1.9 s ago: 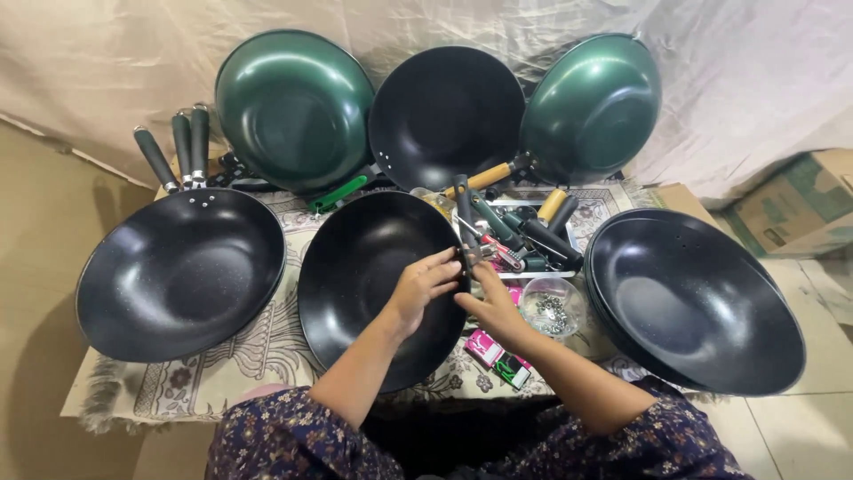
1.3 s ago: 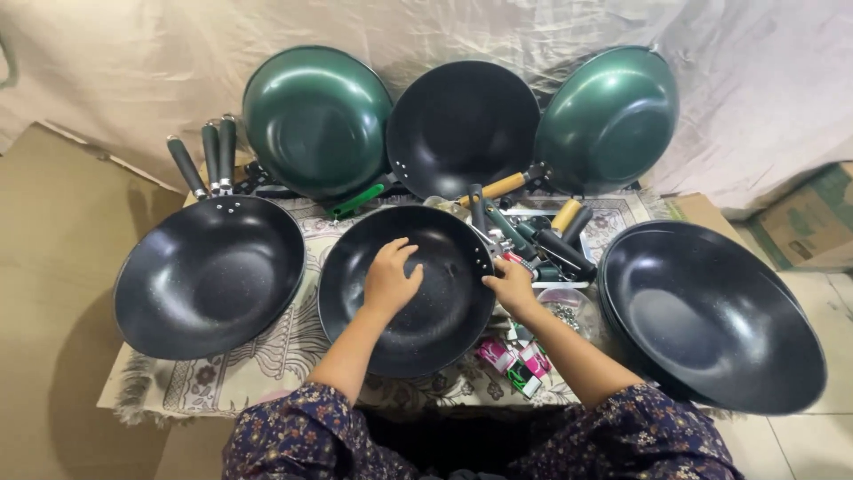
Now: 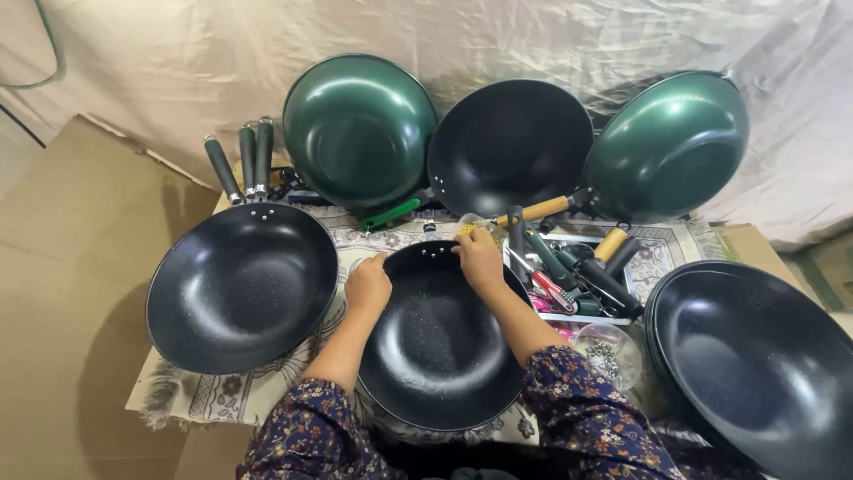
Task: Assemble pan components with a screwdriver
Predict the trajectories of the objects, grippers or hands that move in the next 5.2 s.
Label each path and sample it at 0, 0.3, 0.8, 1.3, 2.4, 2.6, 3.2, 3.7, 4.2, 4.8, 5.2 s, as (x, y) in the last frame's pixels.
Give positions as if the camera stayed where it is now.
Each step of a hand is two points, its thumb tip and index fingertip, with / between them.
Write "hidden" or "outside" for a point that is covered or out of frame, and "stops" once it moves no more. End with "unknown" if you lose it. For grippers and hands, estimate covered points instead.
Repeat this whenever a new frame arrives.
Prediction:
red and white screwdriver: (545, 285) (545, 285) (542, 275) (530, 259) (452, 284) (450, 285) (448, 285) (438, 290) stops
left hand: (378, 272)/(383, 258) (384, 265)/(384, 244) (539, 287)/(533, 267) (475, 283)/(476, 269) (411, 287)/(410, 248) (409, 286)/(410, 248) (411, 289)/(413, 252) (414, 292)/(415, 257) (416, 294)/(418, 272) stops
right hand: (453, 246)/(457, 240) (485, 249)/(484, 243) (546, 295)/(554, 282) (521, 270)/(520, 267) (458, 299)/(459, 281) (458, 299)/(459, 282) (464, 305)/(462, 283) (447, 310)/(448, 293) (445, 304)/(448, 297) (450, 316)/(462, 299) (445, 313)/(459, 300)

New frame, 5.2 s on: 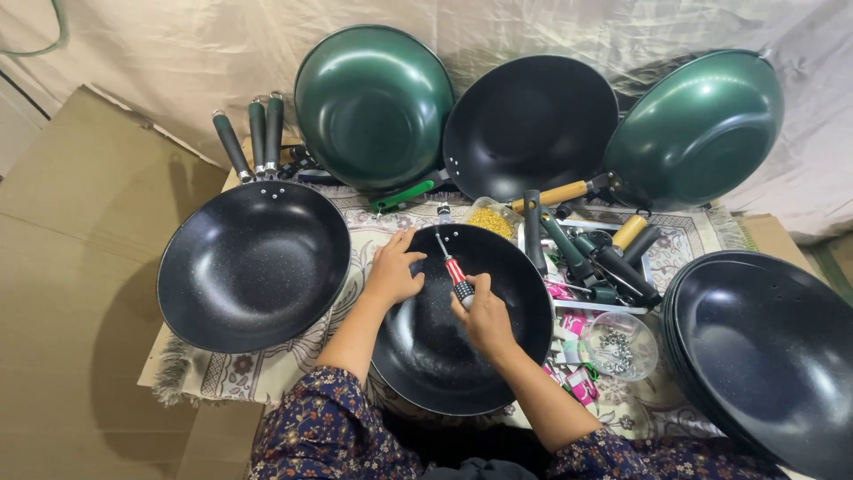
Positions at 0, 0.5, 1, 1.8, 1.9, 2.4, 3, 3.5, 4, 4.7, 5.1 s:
red and white screwdriver: (454, 271) (455, 268) (469, 270) (466, 269) (466, 269) (465, 268) (463, 267) (459, 265) (464, 264) (464, 264) (473, 264)
right hand: (453, 296)/(467, 284) (455, 292)/(471, 280) (472, 288)/(480, 275) (468, 286)/(475, 272) (468, 286)/(475, 272) (468, 285)/(474, 270) (469, 299)/(466, 286) (458, 292)/(471, 277) (467, 290)/(470, 270) (465, 287)/(472, 273) (473, 282)/(478, 267)

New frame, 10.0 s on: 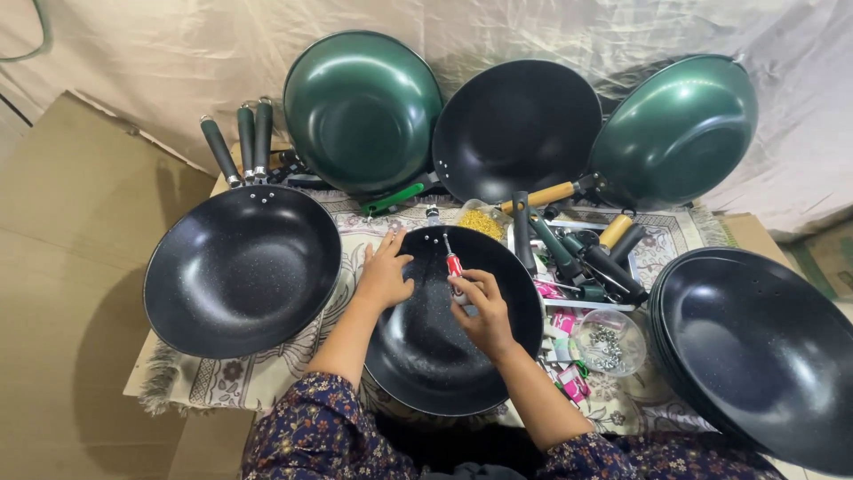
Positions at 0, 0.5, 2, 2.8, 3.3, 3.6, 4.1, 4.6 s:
black wok with handle bracket: (450, 320) (450, 319) (427, 323) (436, 326) (423, 320) (410, 321) (398, 314) (396, 302)
red and white screwdriver: (454, 267) (461, 268) (570, 288) (547, 266) stops
left hand: (410, 283)/(412, 259) (410, 283)/(412, 259) (550, 266)/(545, 260) (449, 259)/(438, 234) (416, 267)/(388, 233) (430, 260)/(411, 223) (474, 259)/(454, 228) (495, 267)/(481, 244)
right hand: (454, 299)/(449, 277) (455, 295)/(459, 272) (534, 291)/(548, 286) (515, 271)/(515, 266) (509, 288)/(510, 279) (501, 296)/(505, 283) (486, 312)/(496, 313) (482, 320)/(498, 322)

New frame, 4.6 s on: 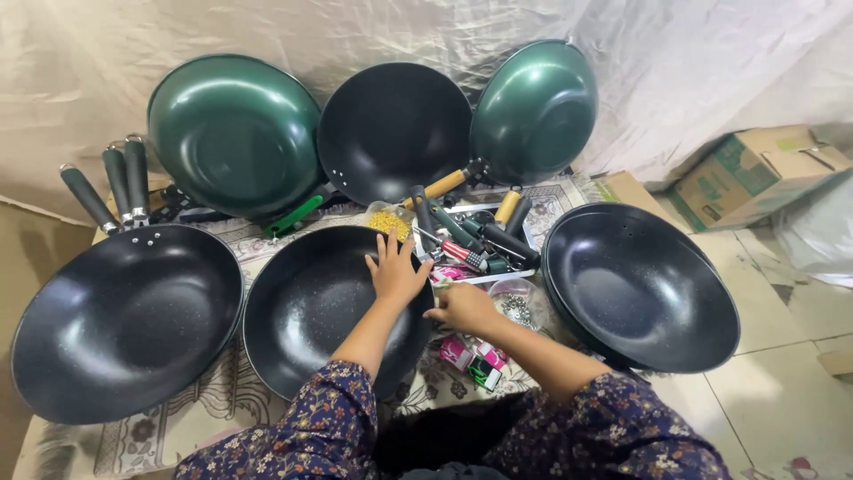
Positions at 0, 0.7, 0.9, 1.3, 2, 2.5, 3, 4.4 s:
black tubular pan handle: (509, 244) (509, 244) (509, 244) (509, 244) (493, 234) (483, 228) (438, 241) (425, 257)
left hand: (431, 262)/(414, 244) (430, 278)/(421, 257) (430, 283)/(430, 263) (437, 288)/(433, 276) (474, 256)/(481, 239) (478, 242)/(468, 212) (441, 248)/(429, 230) (401, 258)/(410, 267)
right hand: (428, 316)/(444, 314) (440, 278)/(438, 262) (441, 279)/(434, 262) (443, 287)/(440, 270) (500, 248)/(503, 238) (494, 238)/(493, 216) (450, 240)/(441, 229) (434, 265)/(437, 237)

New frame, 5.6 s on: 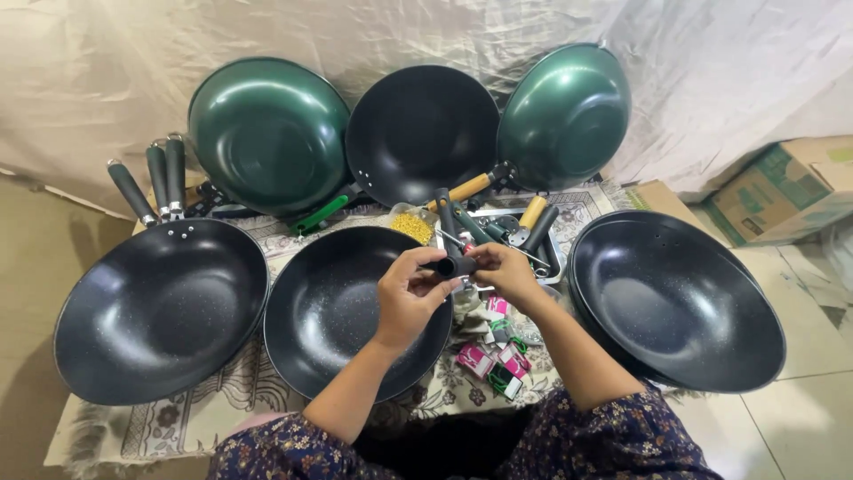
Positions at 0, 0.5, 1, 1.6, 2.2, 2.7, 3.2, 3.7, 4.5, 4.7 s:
black tubular pan handle: (453, 267) (447, 235) (441, 261) (442, 268) (444, 273) (444, 276) (449, 274) (467, 259) (473, 276) (477, 263)
left hand: (456, 279)/(444, 254) (417, 250)/(401, 239) (415, 264)/(419, 269) (421, 268)/(430, 273) (428, 265)/(437, 274) (430, 264)/(436, 272) (431, 266)/(439, 278) (445, 269)/(444, 284) (465, 275)/(468, 268) (463, 277)/(458, 269)
right hand: (471, 278)/(467, 254) (490, 238)/(497, 217) (462, 276)/(469, 244) (455, 281)/(458, 250) (440, 291)/(445, 261) (439, 293)/(442, 263) (444, 287)/(447, 257) (467, 257)/(485, 216) (466, 245)/(474, 242) (481, 237)/(497, 221)

